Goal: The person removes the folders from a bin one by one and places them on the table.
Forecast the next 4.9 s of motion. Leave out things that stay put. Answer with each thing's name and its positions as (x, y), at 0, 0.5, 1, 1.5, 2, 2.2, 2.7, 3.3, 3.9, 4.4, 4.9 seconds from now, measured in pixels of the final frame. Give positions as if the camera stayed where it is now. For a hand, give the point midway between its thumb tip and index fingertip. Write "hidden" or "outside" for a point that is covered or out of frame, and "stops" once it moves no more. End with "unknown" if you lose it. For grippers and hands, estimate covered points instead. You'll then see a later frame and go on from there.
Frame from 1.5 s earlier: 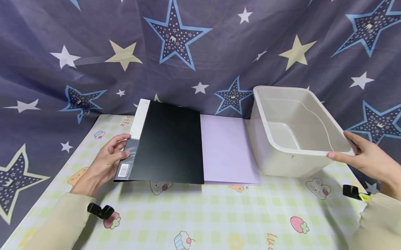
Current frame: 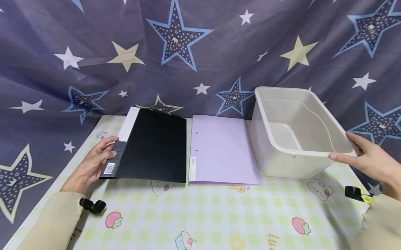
left hand: (114, 145) (115, 143) (116, 144) (118, 147) (118, 149) (118, 149) (116, 151) (117, 151) (115, 152) (114, 153) (112, 152)

